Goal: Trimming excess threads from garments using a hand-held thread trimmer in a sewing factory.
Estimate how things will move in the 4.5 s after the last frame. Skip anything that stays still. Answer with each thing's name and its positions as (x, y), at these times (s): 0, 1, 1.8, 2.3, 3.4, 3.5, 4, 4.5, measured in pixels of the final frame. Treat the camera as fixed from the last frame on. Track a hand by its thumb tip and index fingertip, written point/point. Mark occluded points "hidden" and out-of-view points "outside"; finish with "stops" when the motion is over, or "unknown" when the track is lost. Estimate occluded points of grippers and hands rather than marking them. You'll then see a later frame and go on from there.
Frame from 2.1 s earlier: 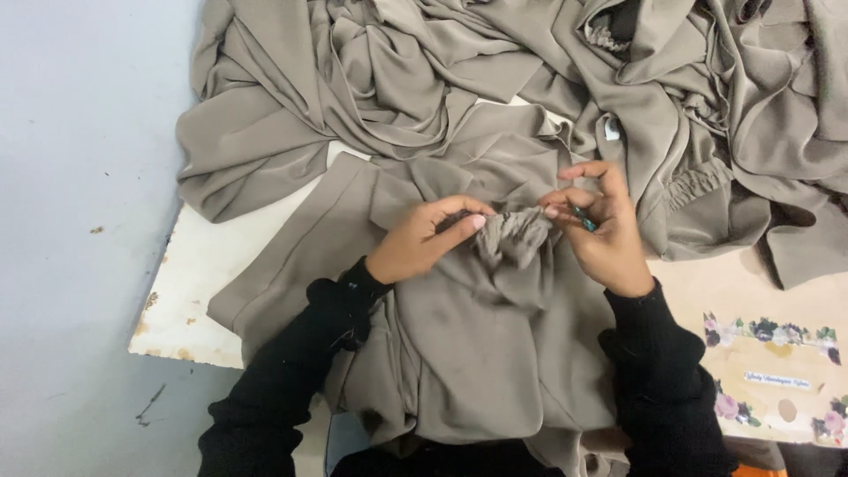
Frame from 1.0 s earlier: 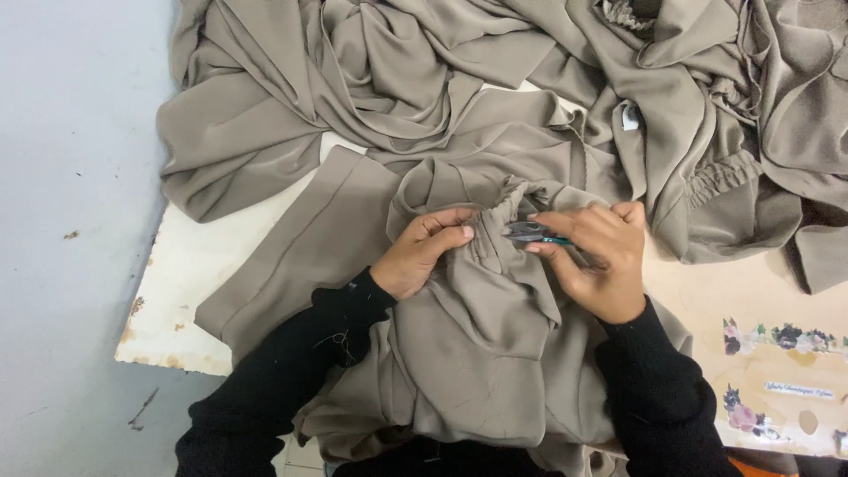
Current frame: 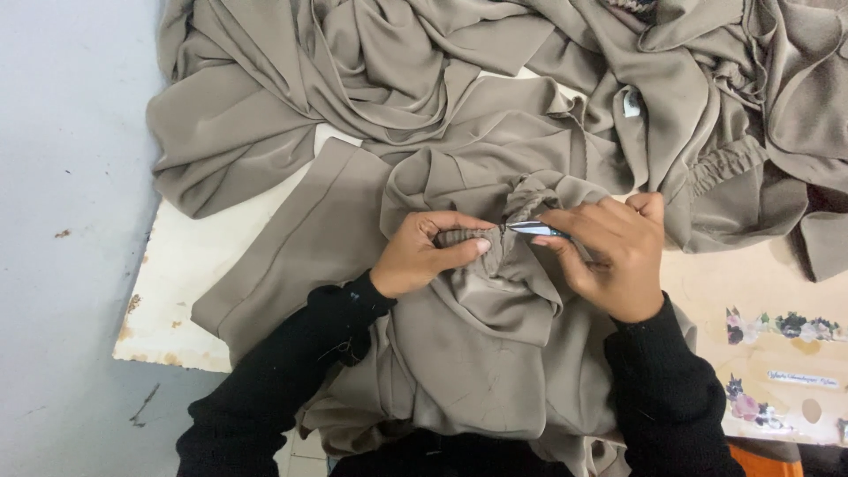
teal-handled thread snips: (538, 229) (518, 242) (538, 229) (547, 231) (539, 234) (538, 237) (529, 242) (527, 245)
left hand: (486, 250)/(492, 229) (479, 231)/(490, 218) (472, 218)/(485, 204) (471, 223)/(484, 207) (469, 220)/(483, 203) stops
right hand: (533, 228)/(538, 221) (520, 242)/(518, 231) (523, 232)/(530, 214) (529, 233)/(536, 218) (532, 237)/(534, 225) (533, 236)/(534, 235) (524, 245)/(527, 236) (521, 250)/(523, 236)

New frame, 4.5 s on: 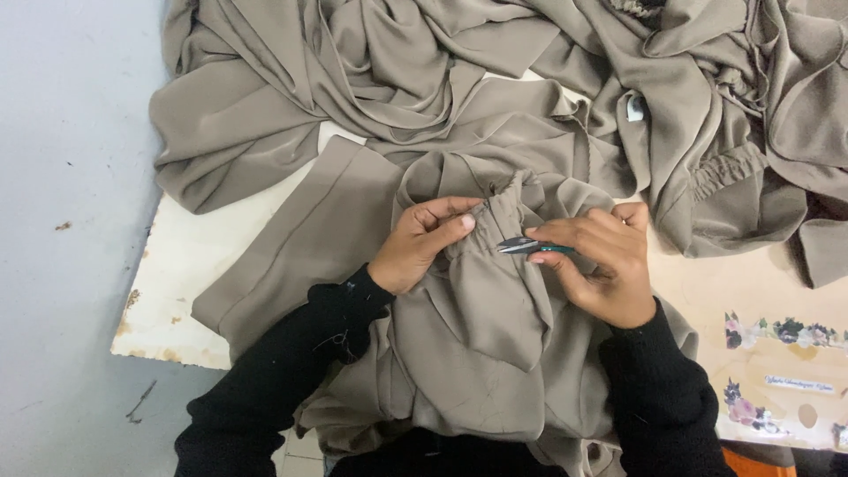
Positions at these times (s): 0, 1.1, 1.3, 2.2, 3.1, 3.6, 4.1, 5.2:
teal-handled thread snips: (533, 246) (535, 248) (557, 243) (555, 274) (570, 253) (556, 243) (536, 252) (557, 251)
left hand: (471, 219)/(484, 203) (479, 224)/(489, 206) (480, 227)/(489, 208) (479, 231)/(487, 195) (488, 238)/(495, 207) (476, 231)/(485, 202) (481, 242)/(496, 218) (481, 237)/(489, 219)
right hand: (526, 251)/(529, 238) (528, 249)/(530, 242) (534, 253)/(545, 228) (516, 247)/(511, 245) (528, 239)/(528, 238) (546, 250)/(552, 223) (544, 246)/(544, 242) (530, 258)/(548, 227)

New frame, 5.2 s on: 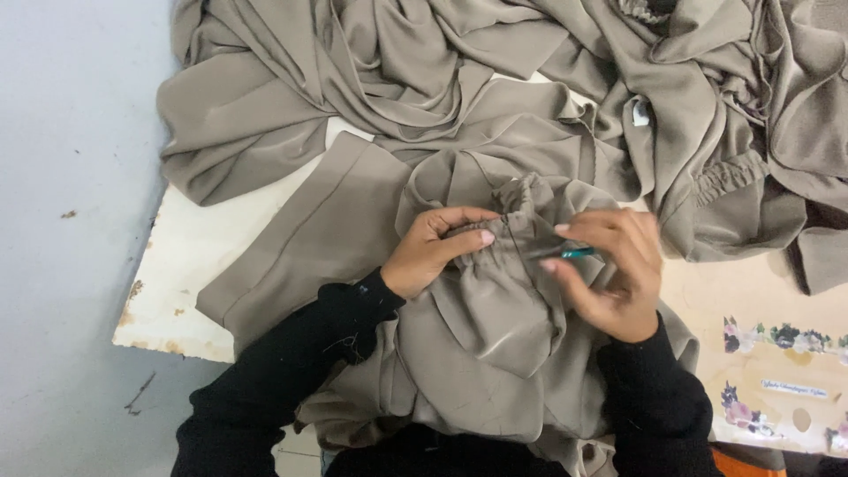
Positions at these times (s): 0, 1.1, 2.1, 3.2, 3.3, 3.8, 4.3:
teal-handled thread snips: (567, 252) (581, 252) (489, 303) (614, 242) (607, 252) (599, 252) (599, 227)
left hand: (489, 236)/(497, 219) (503, 276)/(502, 240) (413, 189)/(454, 180) (475, 201)/(446, 219) (473, 230)/(456, 223) (513, 273)/(495, 220) (483, 290)/(496, 250)
right hand: (539, 259)/(558, 228) (532, 264)/(569, 216) (500, 264)/(488, 254) (572, 246)/(584, 207) (562, 227)/(570, 216) (568, 218)/(570, 221) (567, 218)/(582, 207)

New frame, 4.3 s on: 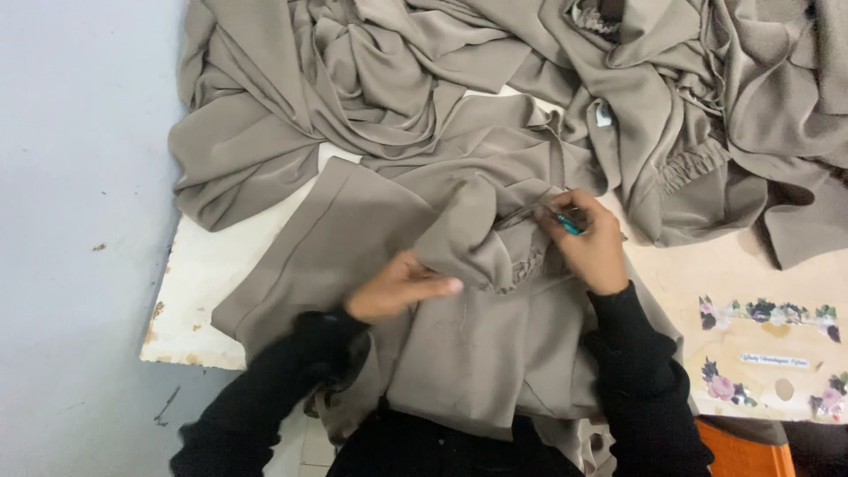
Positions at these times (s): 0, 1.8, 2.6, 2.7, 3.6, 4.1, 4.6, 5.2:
teal-handled thread snips: (567, 223) (701, 116) (478, 211) (503, 183) (593, 181) (584, 174) (560, 184) (591, 183)
taupe garment with elastic waistband: (480, 294) (499, 203) (462, 274) (464, 270) (491, 261) stops
right hand: (538, 217)/(551, 206) (669, 104)/(697, 87) (456, 215)/(456, 184) (481, 185)/(479, 176) (544, 179)/(539, 164) (554, 177)/(577, 144) (541, 186)/(550, 169) (542, 192)/(558, 153)

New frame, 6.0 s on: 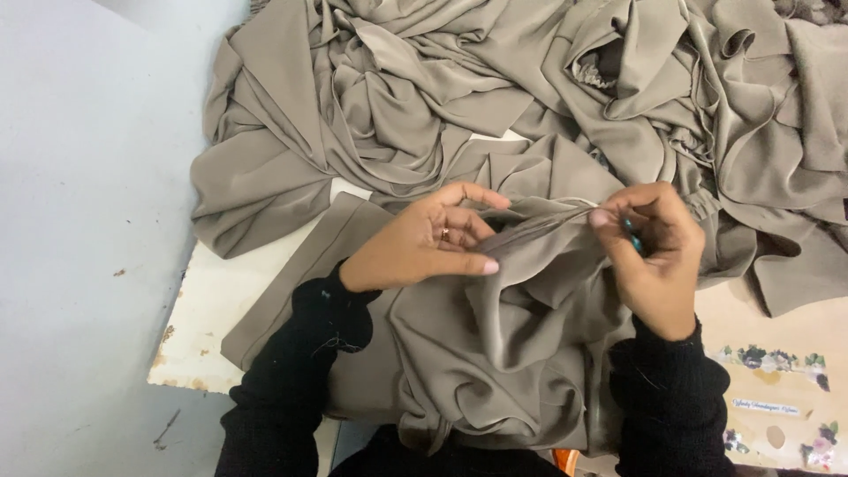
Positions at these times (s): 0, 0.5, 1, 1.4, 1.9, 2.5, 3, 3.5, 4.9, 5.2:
teal-handled thread snips: (632, 237) (692, 245) (625, 229) (585, 270) (593, 282) (615, 253) (583, 261) (604, 269) (608, 275) (589, 272)
left hand: (493, 270)/(506, 209) (510, 243)/(521, 224) (507, 238)/(521, 233) (529, 271)/(535, 257) (516, 264)/(537, 248) (514, 258)/(534, 240) (514, 259)/(535, 241) (514, 259)/(535, 248) (514, 255)/(517, 256) (513, 256)/(513, 257)
right hand: (598, 213)/(611, 215) (651, 217)/(663, 226) (588, 207)/(601, 211) (559, 261)/(542, 255) (578, 269)/(554, 237) (572, 258)/(614, 231) (558, 258)/(582, 254) (554, 274)/(588, 230) (569, 263)/(612, 260) (558, 260)/(599, 261)

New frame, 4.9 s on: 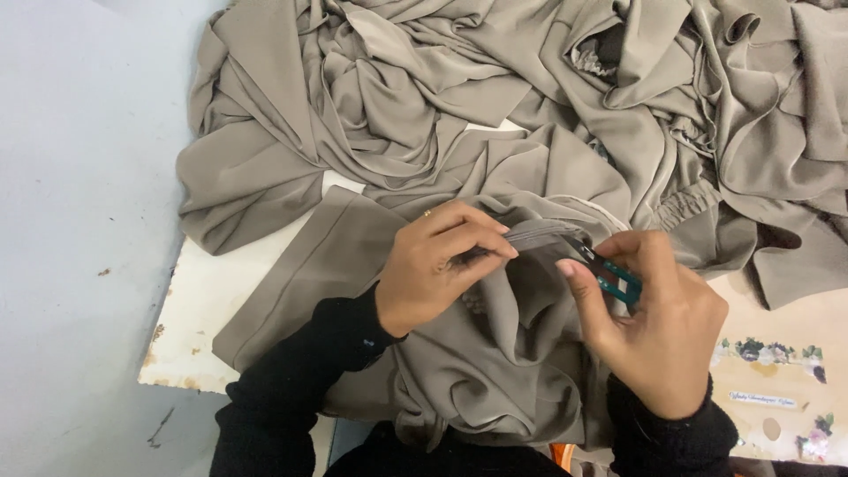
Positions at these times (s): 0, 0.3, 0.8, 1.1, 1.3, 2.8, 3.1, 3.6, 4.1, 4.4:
teal-handled thread snips: (607, 272) (587, 269) (579, 270) (573, 270) (578, 266) (560, 290) (498, 320) (507, 294) (494, 273) (485, 279)
taupe garment with elastic waistband: (501, 326) (502, 326) (502, 326) (501, 327) (500, 326) (489, 320) (492, 316) (481, 311) stops
left hand: (510, 252)/(513, 253) (509, 253)/(508, 254) (511, 260)/(508, 260) (512, 259)/(509, 260) (511, 256)/(509, 258) (479, 213)/(486, 212) (480, 216)/(501, 205) (449, 240)/(450, 215) (459, 268)/(464, 233) (462, 275)/(474, 238)
right hand: (566, 259)/(611, 256) (555, 257)/(598, 257) (547, 265)/(587, 261) (546, 257)/(580, 263) (547, 257)/(586, 257) (536, 280)/(540, 268) (526, 276)/(522, 291) (508, 281)/(505, 266) (503, 275)/(503, 268) (496, 282)/(494, 273)

